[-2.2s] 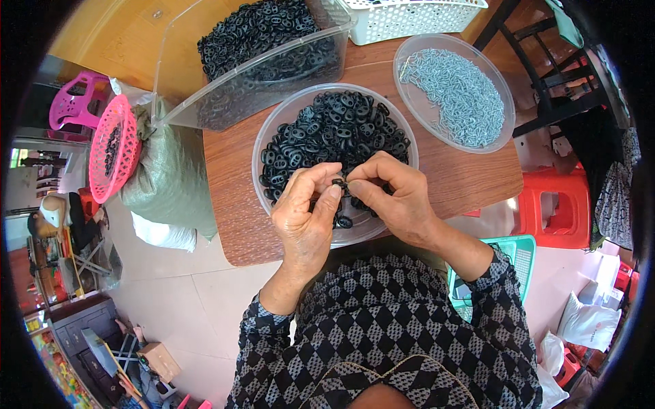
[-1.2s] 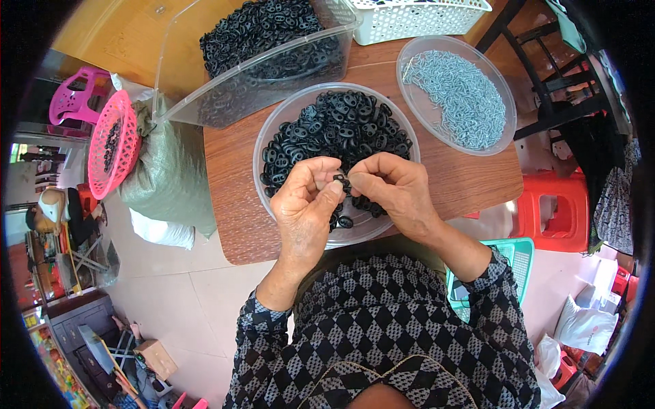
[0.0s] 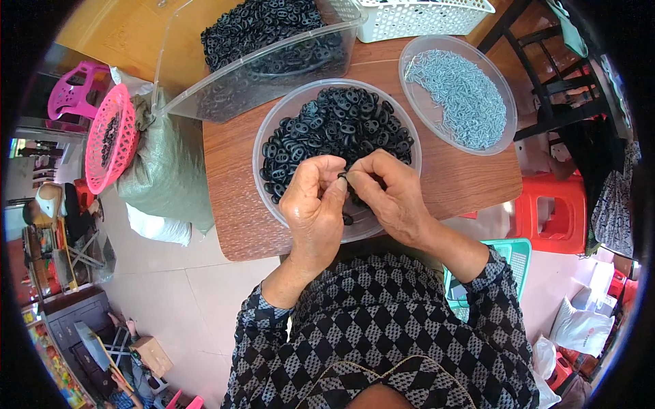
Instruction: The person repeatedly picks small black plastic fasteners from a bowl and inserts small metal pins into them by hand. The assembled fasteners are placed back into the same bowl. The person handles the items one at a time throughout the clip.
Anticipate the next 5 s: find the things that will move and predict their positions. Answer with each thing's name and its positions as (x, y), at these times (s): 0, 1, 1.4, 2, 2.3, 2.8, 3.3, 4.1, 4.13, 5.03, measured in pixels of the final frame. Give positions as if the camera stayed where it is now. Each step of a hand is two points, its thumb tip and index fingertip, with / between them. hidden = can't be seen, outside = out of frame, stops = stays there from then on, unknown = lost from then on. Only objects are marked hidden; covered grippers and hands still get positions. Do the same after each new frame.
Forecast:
small black plastic fastener piece: (342, 176) (279, 167) (286, 170) (328, 173) (330, 174) (329, 176) (333, 172) (339, 170) (339, 170) (338, 176)
small silver metal pin: (345, 176) (285, 165) (290, 164) (334, 167) (336, 169) hidden hidden hidden hidden hidden
left hand: (341, 181)/(339, 166) (281, 168)/(279, 159) (285, 171)/(285, 162) (326, 177)/(327, 160) (328, 176)/(328, 161) (326, 178)/(324, 160) (333, 175)/(328, 158) (338, 172)/(336, 152) stops
right hand: (355, 179)/(359, 180) (353, 199)/(352, 192) (349, 190)/(347, 183) (353, 159)/(345, 152) (353, 157)/(344, 152) (349, 164)/(344, 153) (349, 167)/(343, 161) (355, 174)/(349, 159) (356, 175)/(350, 159) (351, 188)/(354, 167)

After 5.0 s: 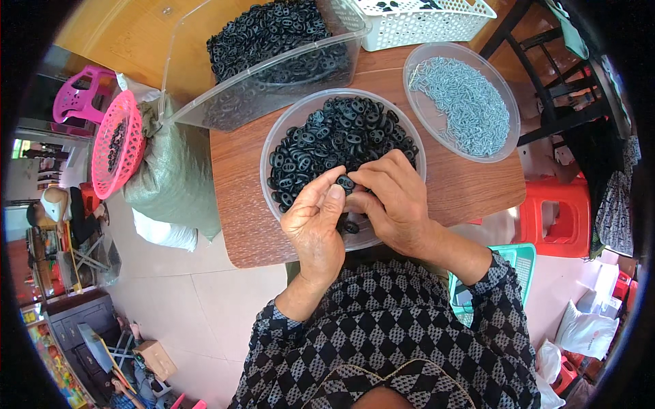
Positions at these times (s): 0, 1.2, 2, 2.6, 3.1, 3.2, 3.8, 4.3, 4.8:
left hand: (340, 186)/(340, 168) (346, 189)/(344, 173) (348, 198)/(338, 173) (346, 201)/(335, 180) (340, 188)/(340, 171) (335, 181)/(331, 159) (322, 195)/(329, 181) (325, 182)/(335, 171) (336, 188)/(340, 177)
right hand: (356, 198)/(359, 177) (354, 203)/(360, 180) (354, 202)/(362, 180) (355, 204)/(361, 182) (360, 193)/(364, 177) (366, 183)/(366, 173) (444, 7)/(445, 4) (453, 65)/(452, 55) (456, 95)/(453, 88)

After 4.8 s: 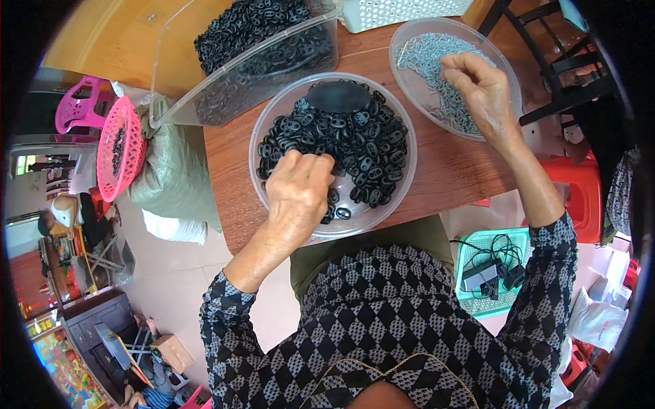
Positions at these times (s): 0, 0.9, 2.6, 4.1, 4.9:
small black plastic fastener piece: hidden (340, 175) (328, 176) (322, 173) (303, 155)
small silver metal pin: hidden hidden (335, 174) (327, 172) (306, 151)
left hand: (325, 177)/(327, 165) (337, 180)/(336, 174) (326, 175)/(330, 171) (320, 172)/(325, 169) (302, 155)/(306, 146)
right hand: (446, 73)/(443, 65) (408, 80)/(413, 80) (342, 174)/(341, 164) (334, 170)/(331, 164) (313, 150)/(320, 153)

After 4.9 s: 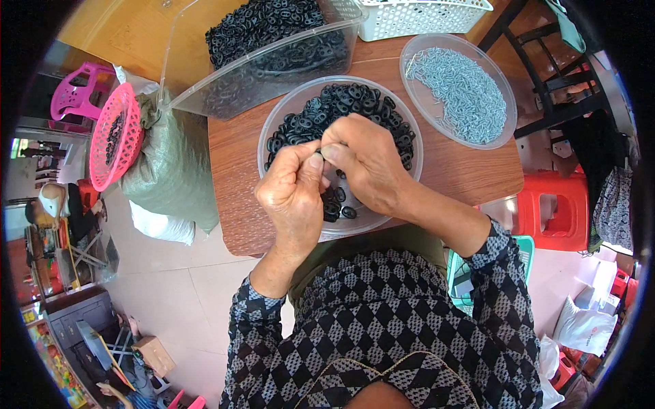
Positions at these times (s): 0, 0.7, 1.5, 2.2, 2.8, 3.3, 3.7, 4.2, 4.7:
small black plastic fastener piece: (318, 153) (288, 150) (273, 163) (300, 167) (311, 166) (325, 163) (323, 162) (320, 160) (312, 150)
small silver metal pin: (321, 150) (295, 146) (279, 159) (307, 164) (318, 161) (330, 157) (328, 156) (325, 155) (316, 144)
black oval plastic fastener shell: hidden hidden hidden hidden (349, 172) (339, 149) (337, 149) (334, 146) hidden
left hand: (317, 154)/(321, 146) (286, 150)/(288, 143) (272, 163)/(271, 152) (299, 168)/(300, 157) (311, 166)/(311, 153) (323, 163)/(321, 147) (319, 163)/(320, 147) (316, 161)/(317, 146) (308, 152)/(309, 141)
right hand: (329, 149)/(335, 153) (350, 153)/(344, 145) (369, 138)/(364, 129) (365, 200)/(367, 194) (357, 177)/(351, 165) (351, 149)/(342, 139) (347, 146)/(337, 139) (345, 147)/(332, 135) (338, 143)/(337, 150)

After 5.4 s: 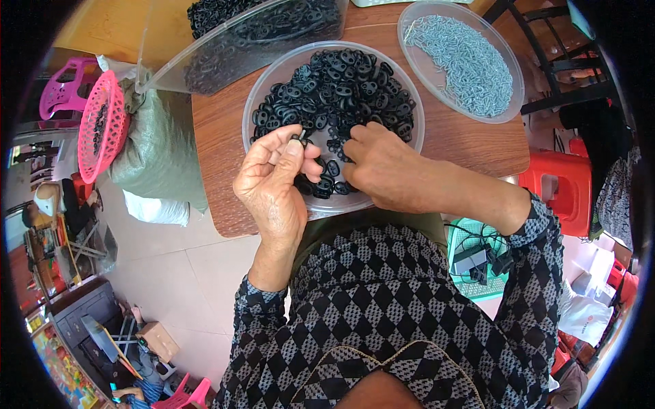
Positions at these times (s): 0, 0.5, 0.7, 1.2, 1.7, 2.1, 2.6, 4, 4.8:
black oval plastic fastener shell: hidden (342, 155) (340, 143) (329, 136) (320, 135) (323, 139) (325, 136) (329, 141) (327, 146)
right hand: (367, 183)/(366, 176) (351, 162)/(348, 152) (346, 144)/(334, 133) (337, 140)/(319, 123) (335, 138)/(317, 125) (332, 139)/(317, 128) (331, 132)/(319, 128) (334, 144)/(321, 139) (332, 143)/(332, 140)

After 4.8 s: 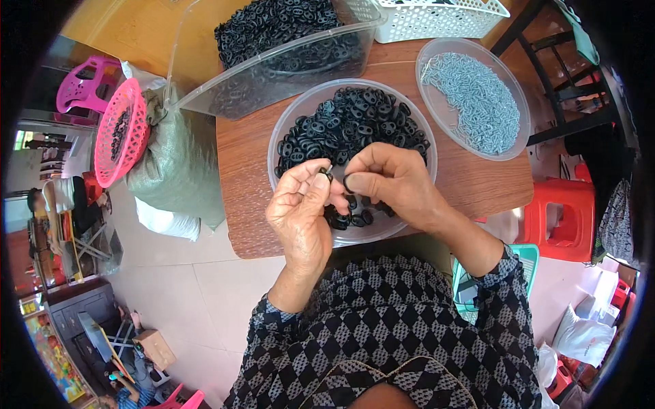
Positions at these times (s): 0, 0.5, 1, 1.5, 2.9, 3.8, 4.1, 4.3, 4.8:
small black plastic fastener piece: (324, 174) (335, 181) (337, 180) (337, 178) (345, 181) stops
black oval plastic fastener shell: (348, 183) (347, 168) (345, 168) (341, 172) (348, 175) stops
left hand: (320, 175)/(323, 162) (330, 182)/(332, 170) (336, 182)/(334, 170) (337, 181)/(332, 165) (343, 186)/(339, 160) (341, 180)/(341, 159) (343, 184)/(343, 165) (342, 184)/(341, 163) (341, 181)/(338, 156)
right hand: (353, 181)/(352, 177) (356, 165)/(348, 161) (355, 164)/(350, 160) (353, 169)/(347, 165) (358, 190)/(356, 170) (362, 184)/(358, 166) (362, 181)/(355, 170) (361, 180)/(354, 169) (355, 196)/(354, 168)

